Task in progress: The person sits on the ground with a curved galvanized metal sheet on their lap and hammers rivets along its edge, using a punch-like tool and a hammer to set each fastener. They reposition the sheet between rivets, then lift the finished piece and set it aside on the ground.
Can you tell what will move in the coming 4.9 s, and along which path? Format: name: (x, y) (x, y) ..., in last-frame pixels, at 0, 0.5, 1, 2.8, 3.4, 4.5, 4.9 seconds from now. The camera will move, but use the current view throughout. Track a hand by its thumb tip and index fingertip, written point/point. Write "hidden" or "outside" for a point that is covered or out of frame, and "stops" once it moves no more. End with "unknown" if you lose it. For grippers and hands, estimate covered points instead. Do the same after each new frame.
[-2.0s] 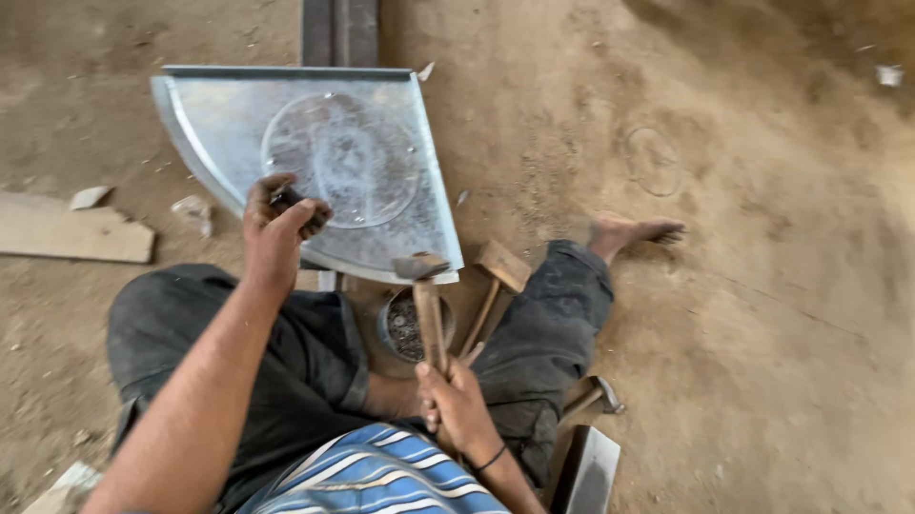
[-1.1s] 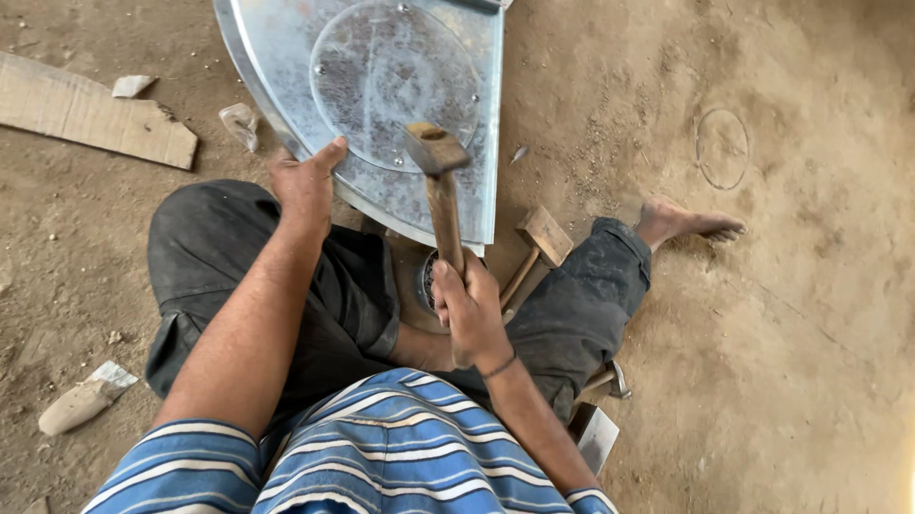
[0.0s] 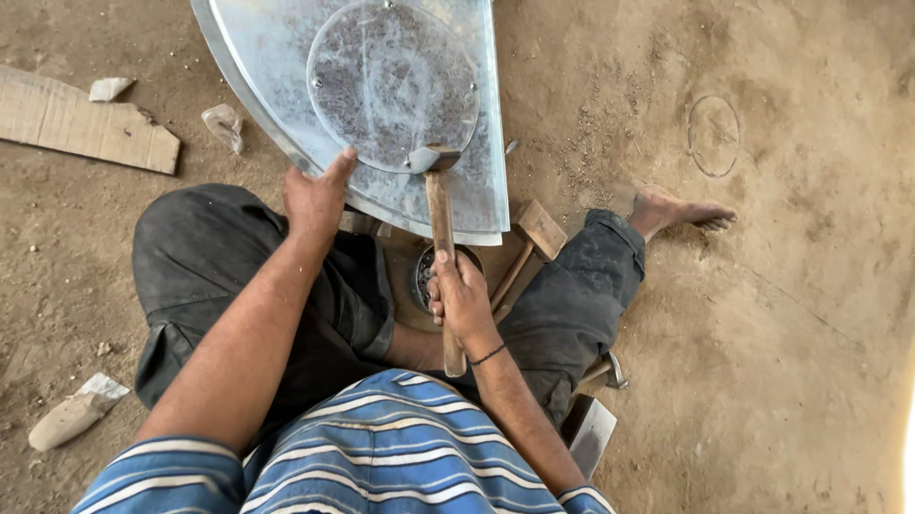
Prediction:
wood-handled cross-peen hammer: (443, 246) (465, 283) (602, 240) (447, 242) (446, 244) (471, 221) (451, 239)
small steel rivet punch: hidden (382, 185) (393, 133) hidden hidden hidden hidden
left hand: (349, 141)/(321, 145) (359, 150)/(380, 156) (416, 147)/(410, 139) (359, 140)/(337, 137) (359, 135)/(332, 128) (358, 141)/(333, 136) (359, 136)/(337, 127)
right hand: (443, 253)/(436, 275) (454, 303)/(454, 313) (590, 305)/(558, 299) (454, 255)/(453, 270) (449, 248)/(448, 275) (476, 236)/(471, 258) (457, 243)/(457, 265)

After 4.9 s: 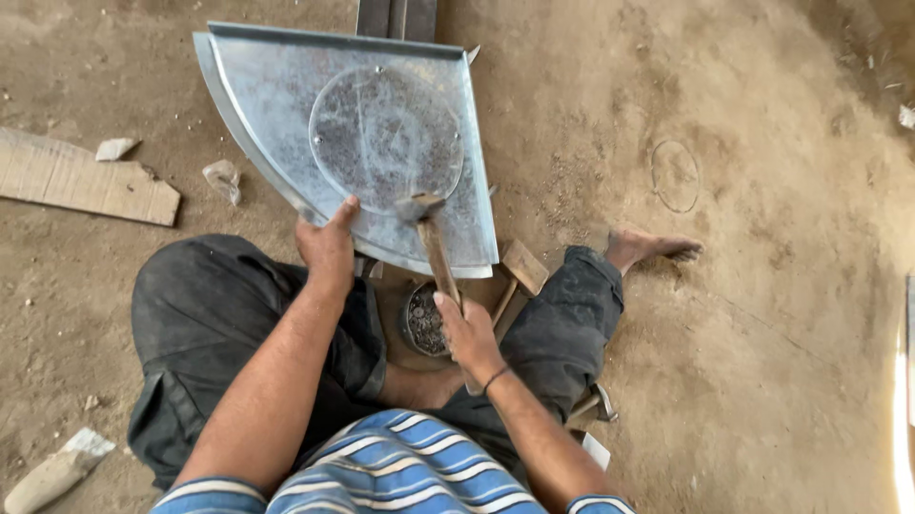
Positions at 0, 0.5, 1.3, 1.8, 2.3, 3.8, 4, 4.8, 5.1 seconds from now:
wood-handled cross-peen hammer: (443, 278) (450, 268) (460, 261) (456, 265) (462, 249) (465, 276) (553, 254) (715, 259) (484, 281)
left hand: (355, 187)/(333, 179) (356, 192)/(336, 184) (356, 191)/(333, 183) (351, 190)/(328, 184) (355, 190)/(329, 183) (414, 205)/(407, 185) (415, 190)/(404, 175) (413, 199)/(409, 181) (411, 198)/(408, 181)
right hand: (449, 283)/(449, 303) (463, 283)/(450, 311) (459, 289)/(457, 308) (463, 280)/(456, 309) (465, 279)/(456, 306) (468, 298)/(468, 315) (567, 295)/(536, 313) (645, 322)/(595, 310) (480, 295)/(479, 312)

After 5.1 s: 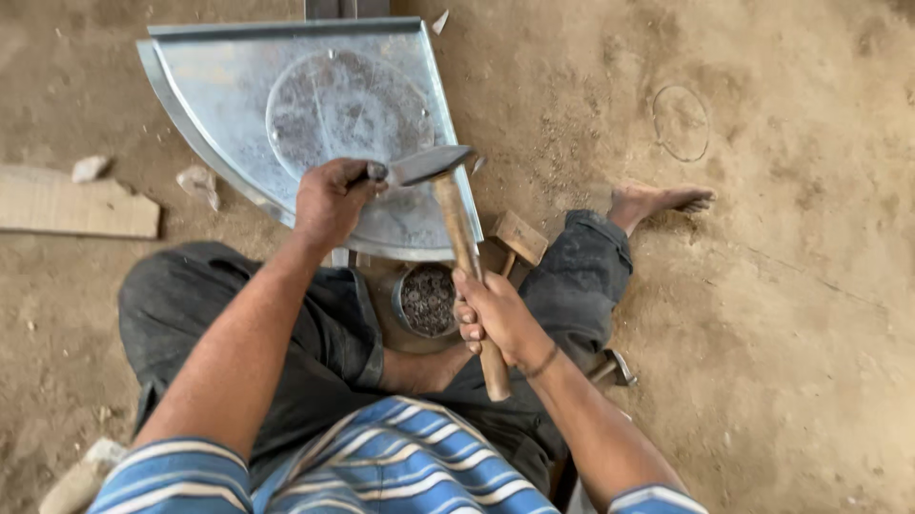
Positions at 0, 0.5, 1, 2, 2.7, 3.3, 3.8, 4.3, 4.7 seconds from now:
wood-handled cross-peen hammer: (465, 257) (446, 252) (436, 245) (512, 254) (434, 250) (514, 306) (506, 314) (446, 253) (430, 259)
small steel rivet punch: (375, 173) (319, 144) (324, 144) (380, 175) (322, 140) (367, 166) (332, 158) (345, 155) (346, 155)
left hand: (383, 181)/(378, 164) (322, 118)/(325, 116) (328, 123)/(332, 117) (386, 182)/(387, 166) (336, 118)/(335, 118) (387, 191)/(360, 167) (349, 158)/(327, 150) (343, 150)/(338, 128) (343, 150)/(338, 133)
right hand: (461, 272)/(463, 289) (432, 279)/(441, 277) (435, 277)/(438, 282) (486, 281)/(477, 284) (441, 261)/(442, 275) (501, 322)/(500, 334) (484, 340)/(484, 346) (441, 256)/(439, 277) (426, 269)/(426, 284)

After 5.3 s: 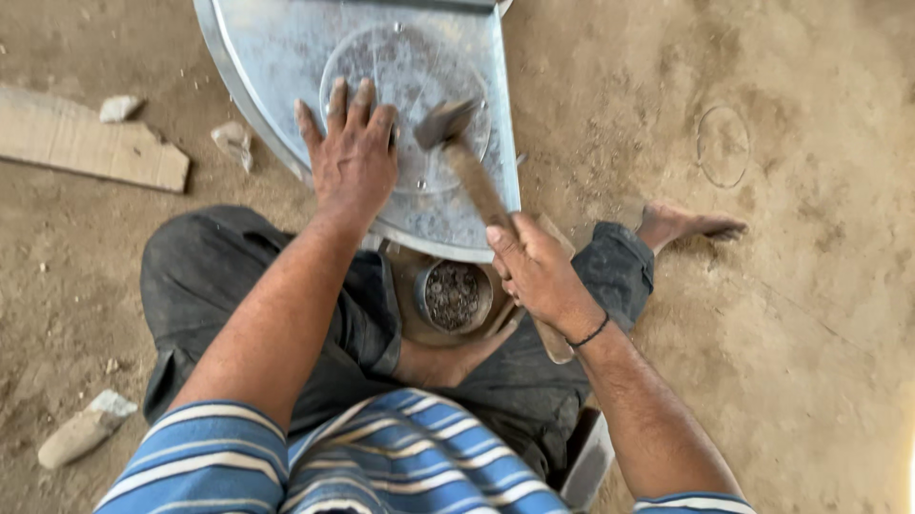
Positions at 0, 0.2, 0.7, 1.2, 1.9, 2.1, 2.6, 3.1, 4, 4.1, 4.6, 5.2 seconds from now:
wood-handled cross-peen hammer: (495, 221) (487, 243) (482, 258) (481, 244) (460, 260) (474, 253) (472, 259) (513, 282) (481, 258) (463, 262) (541, 312) (497, 308)
small steel rivet punch: (395, 136) (393, 134) (394, 136) (394, 133) (394, 134) (395, 133) (398, 133) (425, 158) (380, 125) (385, 126) (426, 158) hidden
left hand: (386, 132)/(388, 111) (388, 132)/(388, 110) (387, 137)/(387, 111) (385, 131)/(386, 107) (388, 131)/(384, 108) (386, 131)/(383, 106) (392, 128)/(382, 106) (430, 169)/(425, 156) (403, 120)/(404, 113) (399, 109)/(393, 103) (429, 176)/(400, 155) (459, 318)/(466, 311)
right hand: (488, 239)/(492, 254) (486, 241)/(486, 259) (476, 267)/(468, 281) (476, 252)/(474, 271) (461, 269)/(454, 285) (469, 257)/(460, 279) (472, 262)/(466, 281) (516, 309)/(508, 313) (479, 269)/(472, 281) (473, 266)/(466, 276) (535, 302)/(533, 317) (499, 299)/(507, 299)

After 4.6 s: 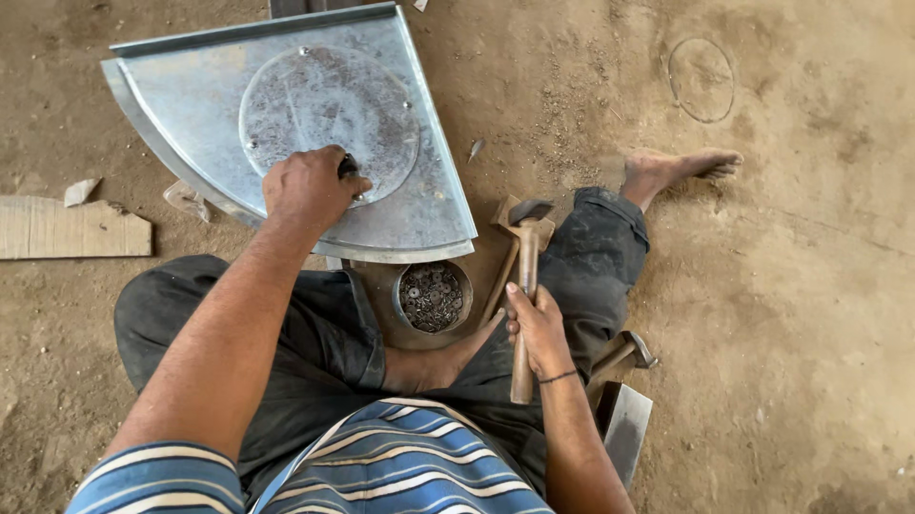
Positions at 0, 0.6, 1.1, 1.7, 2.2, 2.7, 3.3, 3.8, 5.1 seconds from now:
wood-handled cross-peen hammer: (526, 293) (484, 298) (470, 262) (473, 301) (473, 301) (473, 301) (475, 279) (485, 307) hidden
small steel rivet punch: (347, 167) hidden hidden hidden hidden outside outside outside hidden
round tin of rivets: (432, 296) (437, 294) (415, 306) (590, 412) outside outside stops
wooden mallet: (518, 228) (518, 228) (518, 228) (518, 228) (518, 228) (518, 228) (518, 228) (517, 249) hidden
left hand: (371, 184)/(341, 171) (438, 315)/(445, 307) (402, 298)/(396, 268) (420, 339)/(421, 314) (442, 338)/(433, 318) (483, 325)/(469, 308) (476, 339)/(469, 319) (477, 303)/(452, 280) (326, 226)/(350, 242)
right hand: (511, 284)/(515, 299) (477, 288)/(489, 287) (450, 287)/(460, 280) (616, 443)/(611, 438) outside (511, 304)/(521, 287) (464, 253)/(471, 247) (484, 263)/(480, 257) (557, 414)/(560, 410)

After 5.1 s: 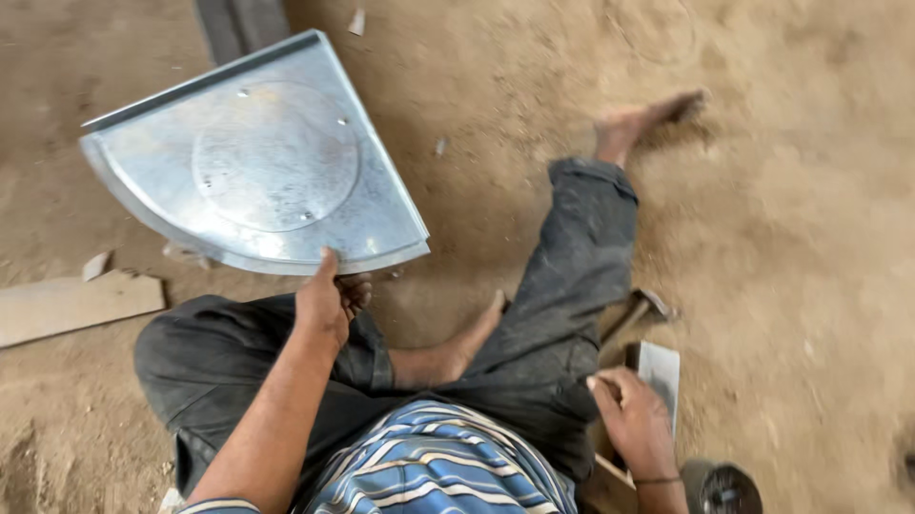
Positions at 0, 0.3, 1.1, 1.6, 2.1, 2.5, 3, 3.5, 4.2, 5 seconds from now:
quarter-circle galvanized metal sheet: (266, 163) (176, 195) outside stops
small hammer with flat steel head: (636, 313) (636, 313) hidden hidden hidden (620, 308) (561, 396) (543, 468) hidden hidden
long steel rail: (243, 29) (243, 29) (243, 29) outside (268, 46) (291, 86) stops
left hand: (315, 254)/(344, 264) (131, 291)/(147, 274) (231, 276)/(227, 233) (307, 251)/(346, 227) (373, 254)/(381, 235) (338, 297)/(330, 263) (173, 386)/(68, 360) (314, 413)/(279, 395) (230, 503)/(221, 477) (432, 345)/(417, 306)
right hand: (594, 392)/(597, 388) (571, 288)/(578, 281) (602, 291)/(623, 291) unknown

